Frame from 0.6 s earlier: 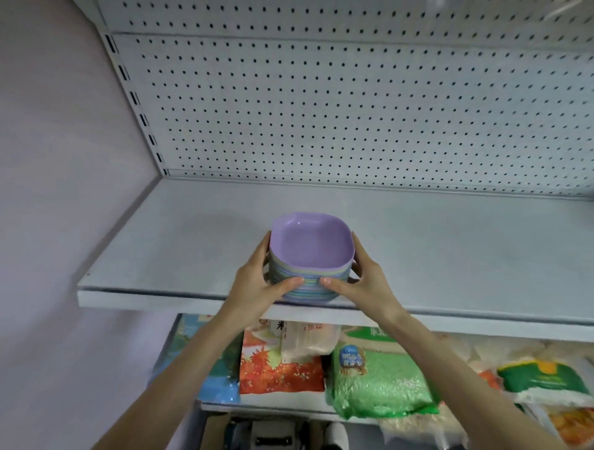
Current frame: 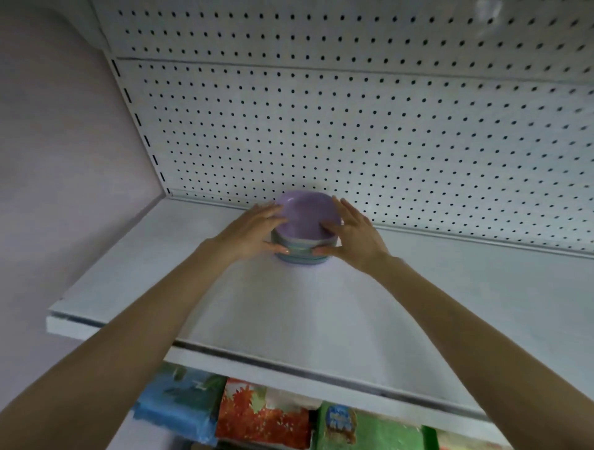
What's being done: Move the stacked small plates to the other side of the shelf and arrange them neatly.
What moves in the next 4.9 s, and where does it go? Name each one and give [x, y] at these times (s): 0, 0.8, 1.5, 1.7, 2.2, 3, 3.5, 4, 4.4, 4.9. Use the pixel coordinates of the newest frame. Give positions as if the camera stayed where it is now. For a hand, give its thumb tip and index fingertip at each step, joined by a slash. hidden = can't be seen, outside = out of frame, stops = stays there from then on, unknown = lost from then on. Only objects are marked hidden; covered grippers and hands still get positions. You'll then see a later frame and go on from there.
left hand: [288, 248]/[288, 214] [276, 280]/[294, 241] outside unknown
right hand: [314, 250]/[321, 227] [330, 295]/[344, 238] outside unknown

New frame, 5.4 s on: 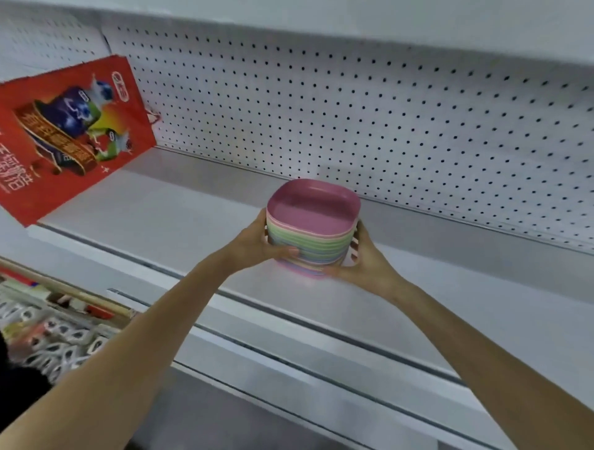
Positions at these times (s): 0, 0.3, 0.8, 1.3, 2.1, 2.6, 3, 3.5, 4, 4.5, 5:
pink-topped stack of plates: [312, 227] [313, 231] [504, 293] outside hidden hidden hidden hidden hidden hidden hidden
left hand: [300, 255]/[284, 208] [305, 265]/[290, 213] [498, 346]/[470, 266] outside unknown
right hand: [322, 268]/[344, 213] [318, 273]/[346, 216] [520, 363]/[552, 285] outside unknown

